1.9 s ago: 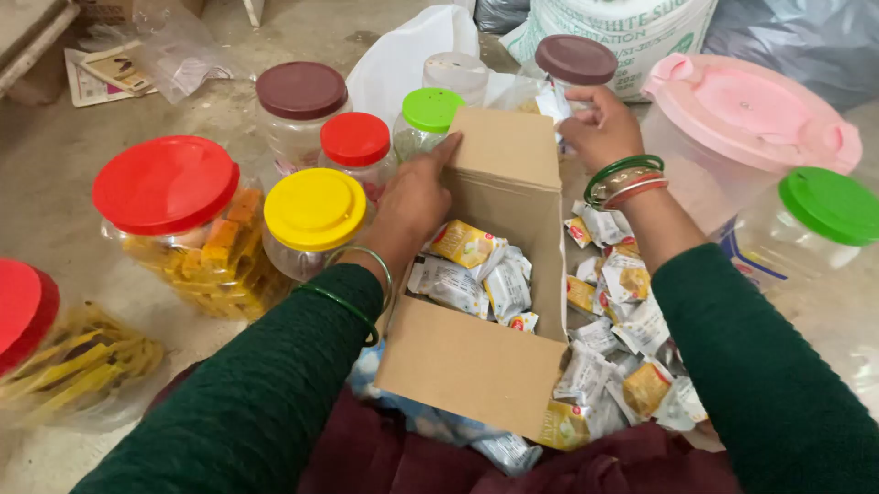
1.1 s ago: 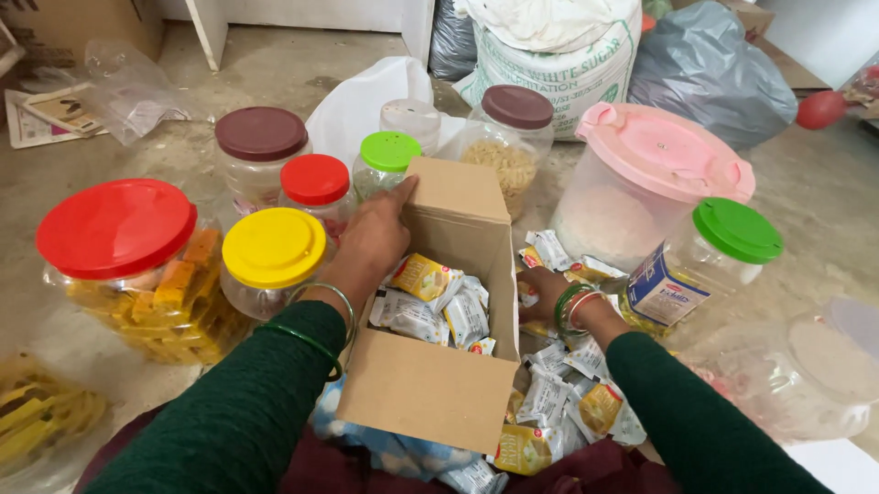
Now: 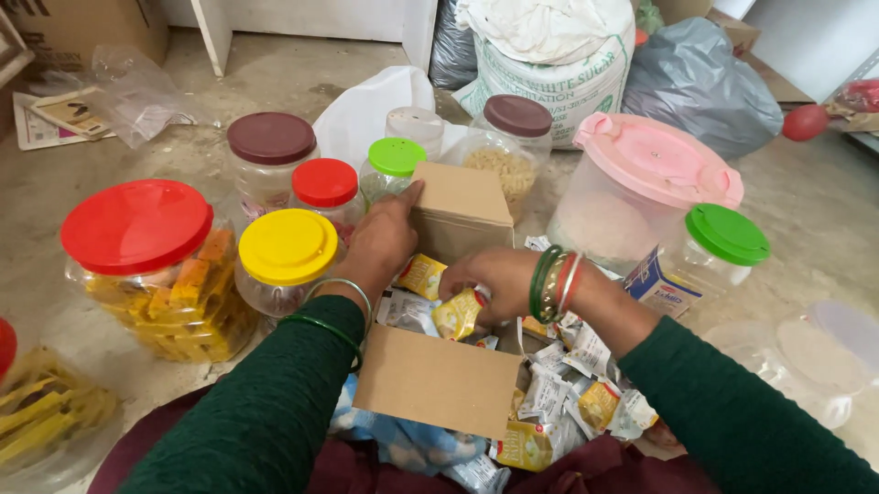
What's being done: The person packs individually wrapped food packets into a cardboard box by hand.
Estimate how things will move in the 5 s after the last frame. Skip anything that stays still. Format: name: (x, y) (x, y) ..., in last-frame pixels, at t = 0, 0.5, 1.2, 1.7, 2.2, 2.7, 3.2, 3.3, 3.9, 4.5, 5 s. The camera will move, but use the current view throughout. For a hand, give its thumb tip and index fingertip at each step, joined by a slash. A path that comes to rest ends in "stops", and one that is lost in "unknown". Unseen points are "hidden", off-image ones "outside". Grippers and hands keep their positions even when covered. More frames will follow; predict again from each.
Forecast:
yellow and white food packet: hidden (529, 307) (522, 184) (468, 272) (477, 280) stops
yellow and white food packet: hidden hidden hidden hidden (547, 243) (532, 251) (490, 214) (462, 272) (419, 318) stops
yellow and white food packet: hidden hidden hidden hidden hidden hidden hidden hidden (536, 253) (527, 253) (489, 166)
right hand: (470, 322)/(439, 293) (535, 331)/(525, 293) (527, 198)/(531, 146) (474, 288)/(438, 243) (535, 251)/(553, 219) (530, 263)/(537, 228) (494, 238)/(469, 188) (463, 292)/(422, 255) (511, 194)/(507, 180) (522, 262)/(523, 254) (512, 202)/(492, 183)

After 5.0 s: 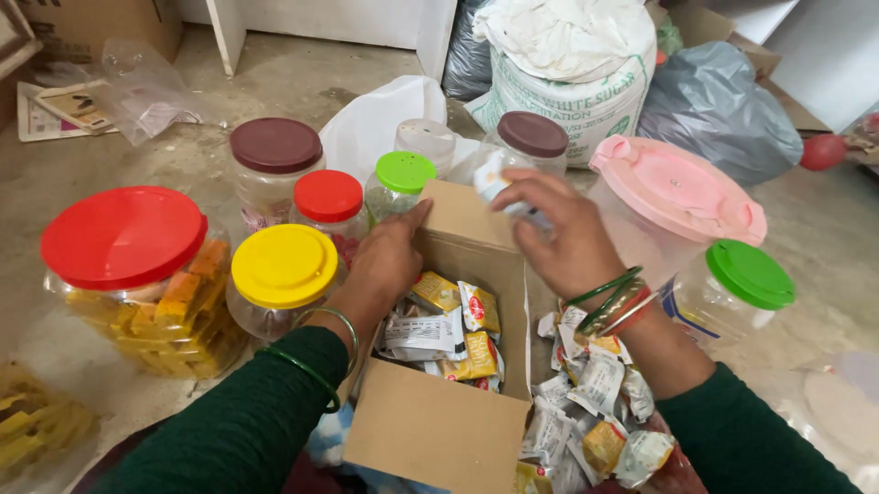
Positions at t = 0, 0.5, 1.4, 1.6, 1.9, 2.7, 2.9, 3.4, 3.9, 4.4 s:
yellow and white food packet: (500, 188) (468, 239) (426, 306) stops
yellow and white food packet: hidden hidden hidden hidden (565, 305) (439, 260) (433, 265) (428, 281) (440, 283) (440, 283)
yellow and white food packet: hidden hidden hidden hidden hidden hidden hidden hidden (591, 344) (574, 321)
right hand: (523, 229)/(503, 208) (427, 323)/(416, 324) (585, 267)/(571, 246) (586, 300)/(575, 279) (580, 293)/(575, 285) (480, 295)/(481, 282) (474, 309)/(472, 299) (482, 296)/(450, 294) (564, 258)/(553, 238) (568, 350)/(583, 324)

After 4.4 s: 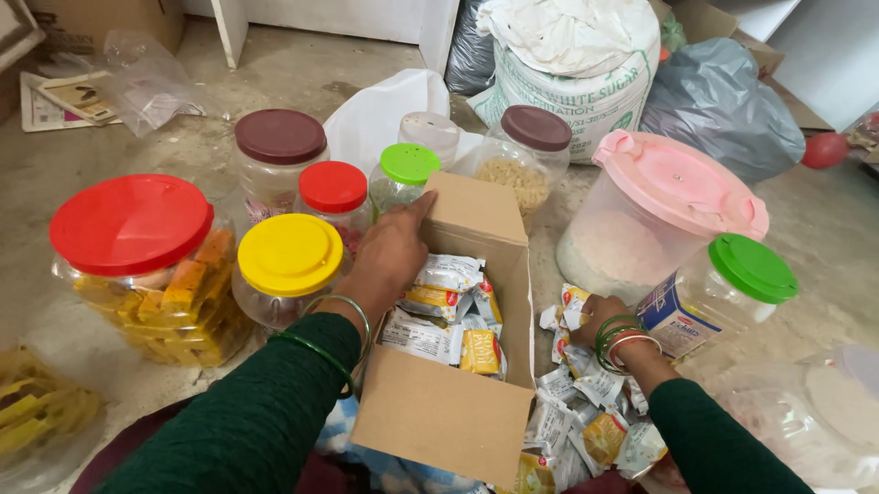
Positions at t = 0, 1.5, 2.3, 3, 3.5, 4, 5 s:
yellow and white food packet: (580, 313) (414, 313) (429, 309) stops
yellow and white food packet: hidden hidden (575, 308) (586, 247) (459, 323) (410, 330) (422, 339)
right hand: (573, 341)/(588, 316) (473, 345)/(421, 324) (587, 318)/(567, 287) (583, 257)/(593, 225) (446, 353)/(463, 320) (446, 366)/(437, 342) (545, 331)/(559, 299)

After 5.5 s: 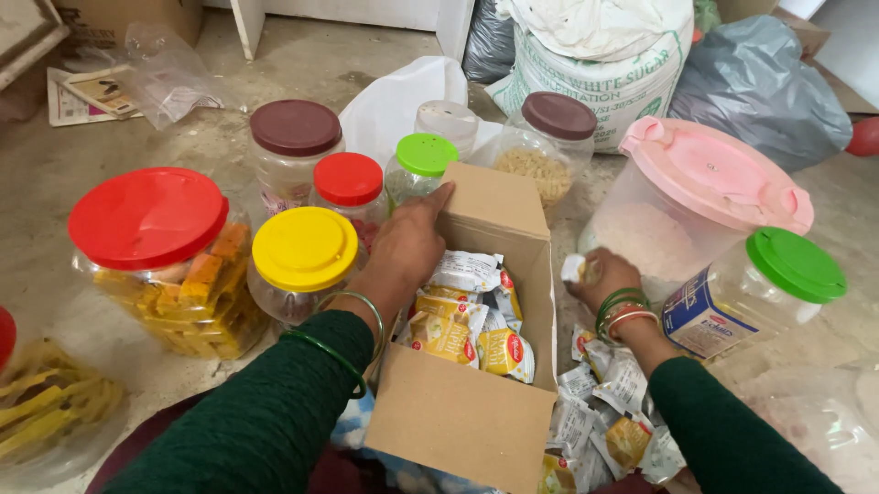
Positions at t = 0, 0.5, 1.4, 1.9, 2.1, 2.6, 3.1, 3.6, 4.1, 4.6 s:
yellow and white food packet: (577, 269) (493, 272) (479, 319) stops
yellow and white food packet: hidden hidden hidden (600, 301) (591, 288) (594, 240) (454, 275) (426, 300) (435, 296) (435, 296)
right hand: (567, 286)/(589, 261) (489, 302)/(510, 248) (475, 330)/(484, 277) (589, 290)/(602, 266) (591, 308)/(601, 281) (579, 261)/(612, 233) (468, 313)/(452, 255) (436, 332)/(431, 279) (586, 281)/(596, 248) (612, 364)/(641, 327)

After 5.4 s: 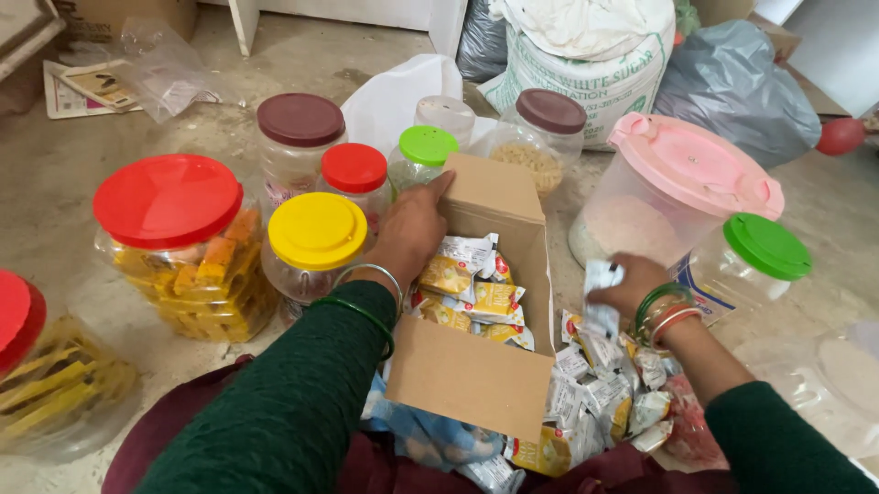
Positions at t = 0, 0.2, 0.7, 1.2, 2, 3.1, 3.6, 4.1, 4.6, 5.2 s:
open cardboard box: (477, 296) (476, 294) (480, 300) (476, 296) (478, 283) (481, 276) (474, 273) stops
yellow and white food packet: (602, 294) (579, 204) (437, 295) (440, 298) (477, 313) (477, 313) (477, 313) (477, 313) (477, 313) hidden
yellow and white food packet: hidden hidden hidden hidden (560, 369) (473, 290) (468, 291) (476, 282) stops
yellow and white food packet: (541, 450) (541, 450) (541, 450) (541, 450) (541, 450) (541, 450) (541, 450) (547, 441) (561, 379) (473, 299)
right hand: (586, 299)/(605, 267) (566, 228)/(581, 186) (439, 317)/(444, 282) (444, 313)/(436, 289) (539, 394)/(572, 379) (479, 309)/(507, 294) (471, 305)/(473, 285) (549, 431)/(556, 394) (561, 399)/(575, 371) (471, 316)/(466, 297)

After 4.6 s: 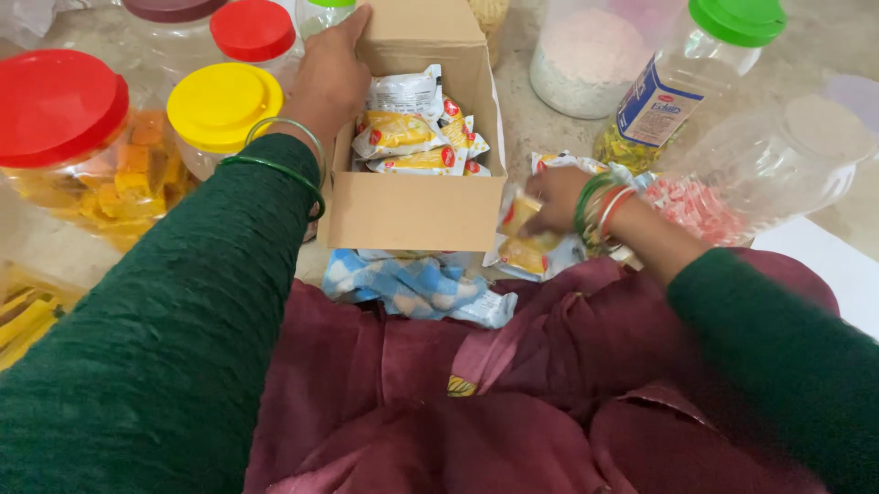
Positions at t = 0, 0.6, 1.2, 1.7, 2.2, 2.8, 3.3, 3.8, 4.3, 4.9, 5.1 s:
yellow and white food packet: (522, 220) (404, 149) (373, 161) (403, 159) stops
silvery white food packet: (485, 307) (485, 307) (485, 307) (485, 307) (486, 313) (515, 296) (460, 287) (460, 280) (515, 100) (414, 103) (425, 126)
right hand: (523, 237)/(534, 208) (400, 164)/(395, 147) (376, 183)/(377, 150) (519, 211)/(526, 212) (474, 324)/(478, 286) (511, 281)/(493, 257) (470, 304)/(463, 278) (463, 309)/(458, 251) (503, 148)/(515, 111) (432, 142)/(436, 96) (447, 156)/(434, 116)

